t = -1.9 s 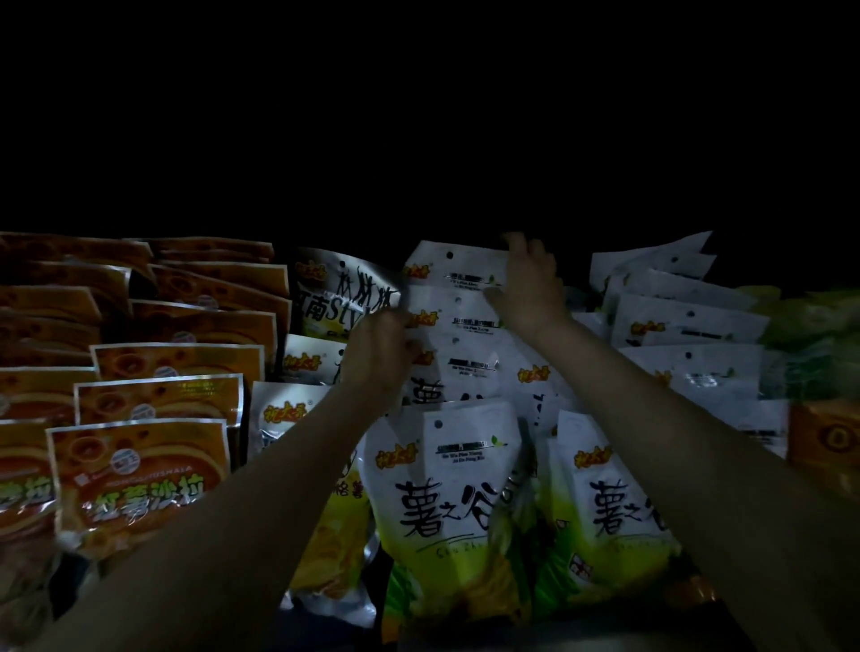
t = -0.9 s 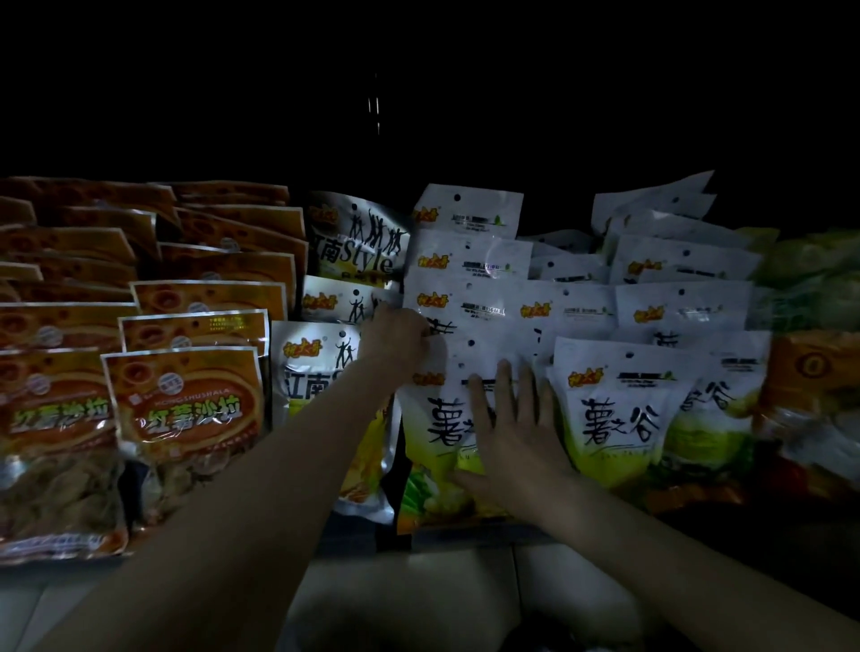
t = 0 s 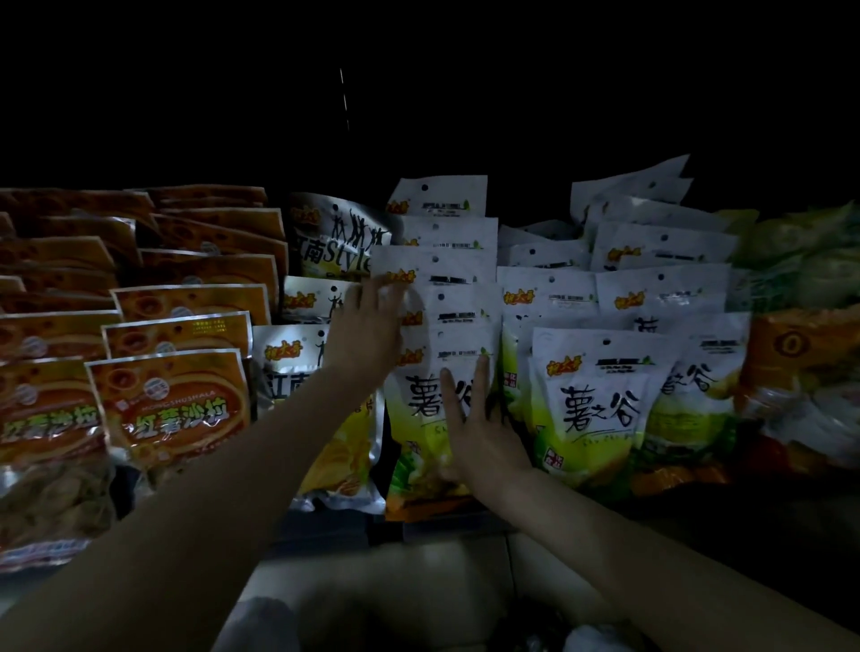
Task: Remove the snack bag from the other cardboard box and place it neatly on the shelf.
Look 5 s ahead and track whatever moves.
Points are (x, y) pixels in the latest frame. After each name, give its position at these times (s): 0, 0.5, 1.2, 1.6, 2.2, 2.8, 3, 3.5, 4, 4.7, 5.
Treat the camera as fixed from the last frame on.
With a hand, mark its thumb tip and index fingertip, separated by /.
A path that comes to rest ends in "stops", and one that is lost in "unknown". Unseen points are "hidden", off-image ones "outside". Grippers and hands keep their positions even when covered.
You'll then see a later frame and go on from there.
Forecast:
white and green snack pouch with orange base: (433, 423) (457, 436) (464, 414) stops
white and green snack pouch: (595, 414) (598, 426) (588, 416) (597, 425) (574, 411) (560, 417) stops
white-topped snack pouch: hidden hidden hidden hidden hidden hidden (533, 237) (533, 237) (528, 242) (527, 218) (506, 224)
left hand: (391, 322)/(396, 280) (440, 373)/(450, 309) (546, 422)/(531, 333) (560, 383)/(573, 318) (559, 352)/(539, 325) (537, 365)/(537, 287) (548, 333)/(535, 298) (549, 305)/(531, 250) (553, 313)/(520, 279) (503, 272)/(502, 252) (494, 276)/(492, 260)
right hand: (431, 462)/(447, 364) (548, 379)/(547, 315) (612, 406)/(602, 320) (655, 423)/(605, 328) (572, 387)/(578, 307) (582, 340)/(581, 323) (566, 326)/(570, 307) (544, 249)/(539, 213) (540, 250)/(533, 224) (555, 213)/(534, 182) (537, 209)/(500, 190)

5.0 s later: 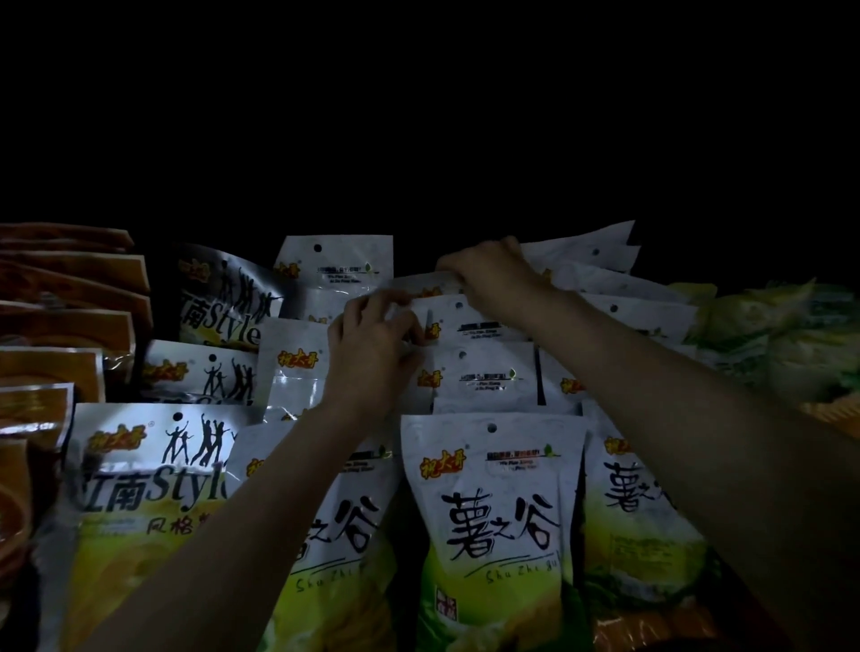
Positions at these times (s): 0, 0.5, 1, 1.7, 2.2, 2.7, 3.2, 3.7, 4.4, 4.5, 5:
white and green snack pouch with orange base: (336, 544) (336, 544) (336, 544) (336, 544) (336, 544) (331, 599) (351, 544) (341, 544) (325, 529) stops
white and green snack pouch: (497, 540) (497, 540) (497, 540) (489, 520) (488, 519) (489, 518) (497, 513) (486, 513) (476, 509) (463, 508) (460, 516)
white and green snack pouch: (645, 504) (645, 504) (645, 504) (645, 504) (645, 504) (645, 504) (645, 504) (645, 504) (638, 492) (622, 495) (632, 492)
white-topped snack pouch: (430, 286) (431, 274) (460, 264) stops
left hand: (412, 347)/(411, 328) (401, 356)/(401, 340) (433, 373)/(433, 380) (440, 322)/(440, 300) (436, 448)/(432, 393) (383, 559)/(359, 477) (419, 589)/(401, 487) (408, 601)/(397, 500) (555, 612)/(569, 494) (552, 609)/(544, 485) (610, 425)/(564, 331)
right hand: (467, 271)/(426, 248) (474, 274)/(459, 252) (496, 394)/(490, 341) (448, 589)/(471, 473) (473, 650)/(474, 508) (474, 624)/(498, 493) (437, 589)/(469, 477) (414, 602)/(442, 487) (588, 531)/(653, 431) (574, 533)/(634, 433) (637, 402)/(717, 335)

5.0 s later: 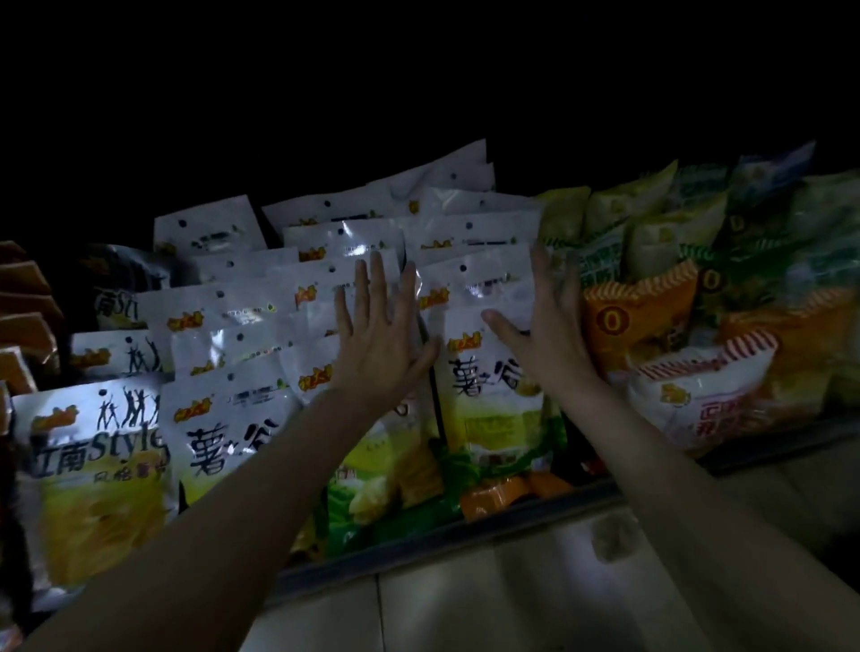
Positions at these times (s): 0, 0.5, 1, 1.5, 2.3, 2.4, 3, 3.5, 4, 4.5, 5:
white and green snack pouch: (494, 383) (497, 393) (497, 393) (497, 393) (497, 393) (497, 393) (497, 393) (497, 393) (497, 393) (497, 393) (485, 400)
white-topped snack pouch: (430, 175) (430, 175) (430, 175) (430, 175) (436, 175) (430, 173) (407, 190) (436, 179) (430, 175) stops
left hand: (449, 330)/(409, 258) (429, 284)/(422, 242) (432, 255)/(430, 244) (411, 238)/(416, 226) (391, 194)/(384, 194) (373, 192)/(366, 191) (375, 209)/(374, 217) (387, 187)/(397, 198) (381, 199)/(378, 160) (386, 236)/(390, 181) (455, 350)/(444, 306)
right hand: (482, 307)/(542, 236) (506, 243)/(533, 200) (513, 220)/(507, 235) (526, 200)/(516, 191) (483, 188)/(474, 185) (485, 187)/(476, 186) (462, 201)/(426, 157) (479, 186)/(461, 141) (513, 196)/(505, 147) (494, 214)/(494, 173) (454, 401)/(469, 299)

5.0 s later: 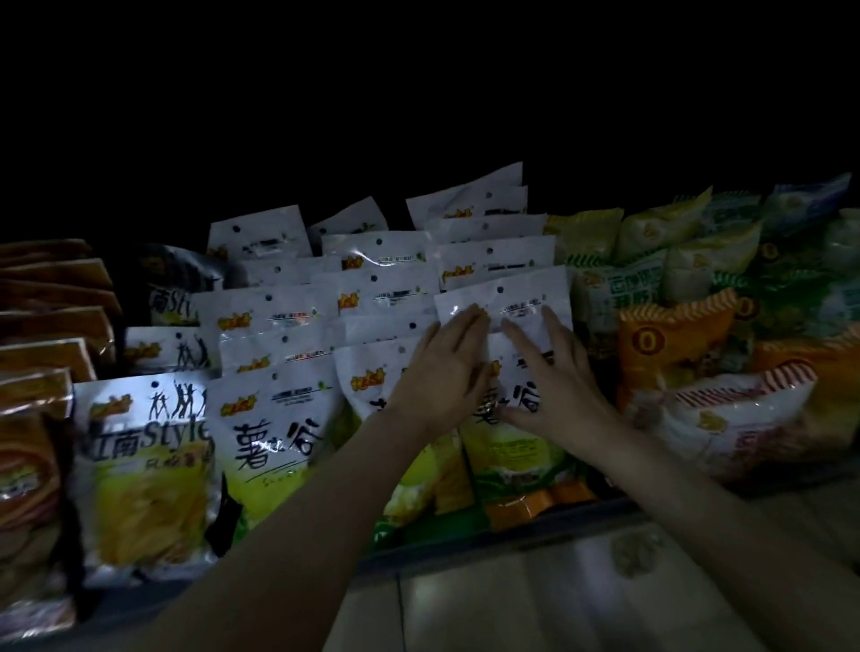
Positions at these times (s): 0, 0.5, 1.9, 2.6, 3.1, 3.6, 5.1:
white and green snack pouch: (517, 410) (528, 413) (542, 402) stops
red and white striped snack bag: (732, 419) (732, 419) (745, 435) (754, 416) (741, 415) (833, 438) outside
orange snack bag: (675, 343) (675, 343) (675, 343) (681, 328) (637, 335) (680, 338) (711, 333)
left hand: (493, 361)/(481, 317) (425, 434)/(431, 367) (746, 377)/(686, 317) (683, 351)/(694, 297) (616, 356)/(640, 304) (689, 349)/(678, 292) (745, 425)/(716, 331)
right hand: (488, 410)/(508, 313) (538, 431)/(524, 359) (715, 439)/(774, 338) (672, 432)/(754, 348) (655, 434)/(725, 347) (751, 432)/(824, 339) (819, 405)/(754, 346)

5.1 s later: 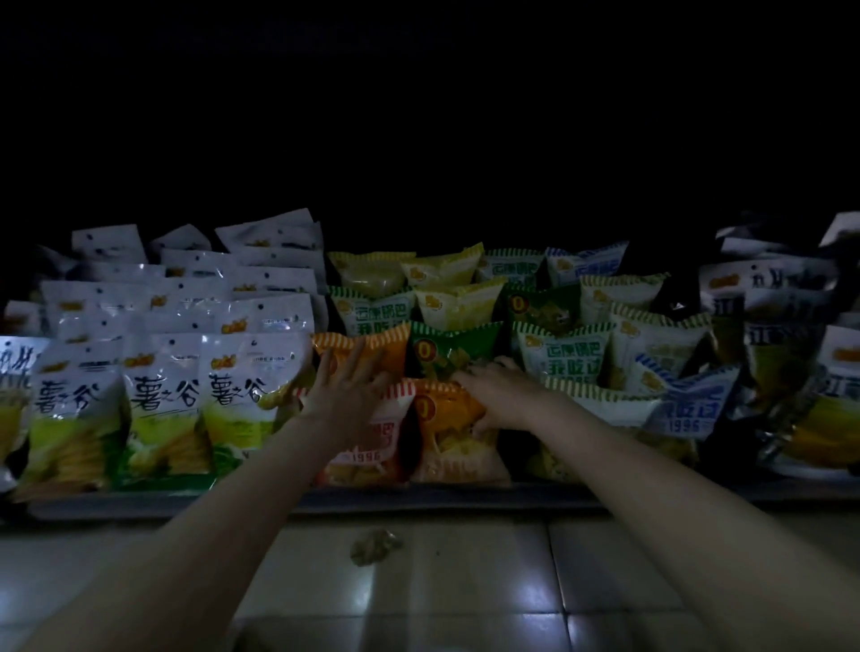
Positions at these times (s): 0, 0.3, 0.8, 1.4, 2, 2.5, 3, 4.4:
red and white striped snack bag: (370, 437) (322, 428) stops
white and olive striped snack bag: (591, 423) (591, 423) (556, 430) (564, 434) (561, 447) (560, 437) (542, 415) (550, 425)
white and green striped snack bag: (564, 354) (564, 354) (564, 354) (544, 357) (541, 367) (538, 356) (547, 327) (559, 343)
left hand: (382, 436)/(392, 360) (462, 431)/(461, 344) (473, 430)/(491, 351) (497, 364)/(499, 331) (516, 398)/(517, 362) (495, 342)/(513, 321) (511, 295)/(521, 283) (471, 435)/(501, 353)
right hand: (469, 433)/(448, 379) (530, 414)/(536, 332) (561, 447)/(539, 361) (550, 354)/(554, 333) (588, 475)/(555, 397) (565, 436)/(560, 368) (557, 454)/(558, 382) (588, 437)/(556, 348)

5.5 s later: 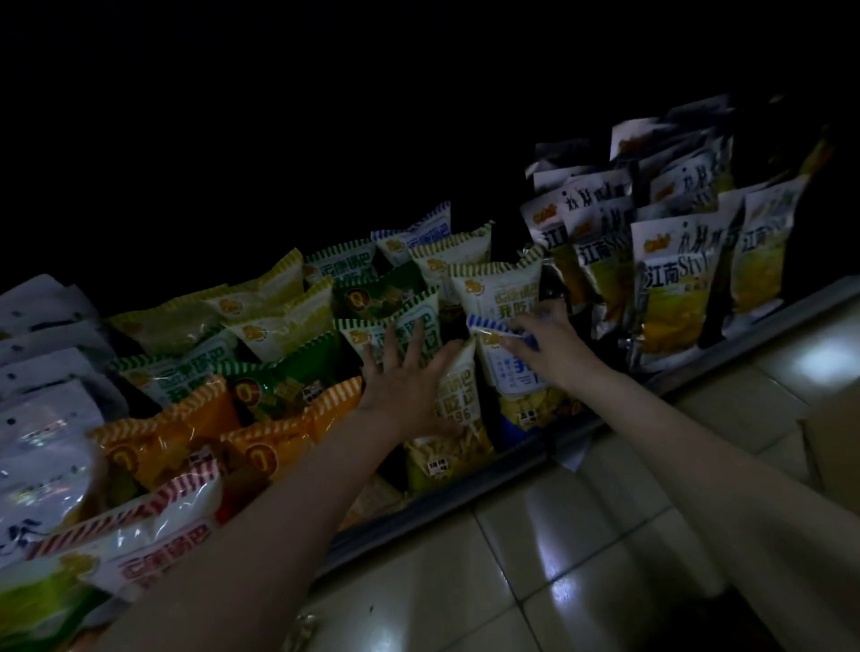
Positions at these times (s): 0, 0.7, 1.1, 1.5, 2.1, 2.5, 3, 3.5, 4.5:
white and olive striped snack bag: (446, 419) (440, 418) (440, 418) (440, 418) (441, 418) (442, 417) (440, 415) (444, 415) (456, 401)
blue and white striped snack bag: (517, 376) (534, 370) (534, 370) (534, 370) (529, 368) (518, 368) (517, 375) (523, 377) (522, 355)
left hand: (464, 426)/(454, 331) (446, 348)/(422, 285) (441, 333)/(417, 295) (456, 344)/(424, 319) (485, 386)/(428, 323) (471, 395)/(426, 330) (471, 394)/(419, 333) (462, 397)/(412, 328) (653, 308)/(613, 236)
right hand: (504, 333)/(505, 327) (493, 288)/(499, 242) (494, 302)/(483, 270) (477, 283)/(454, 261) (555, 381)/(503, 312) (508, 336)/(510, 323) (523, 368)/(509, 347) (497, 379)/(466, 293) (657, 303)/(687, 230)

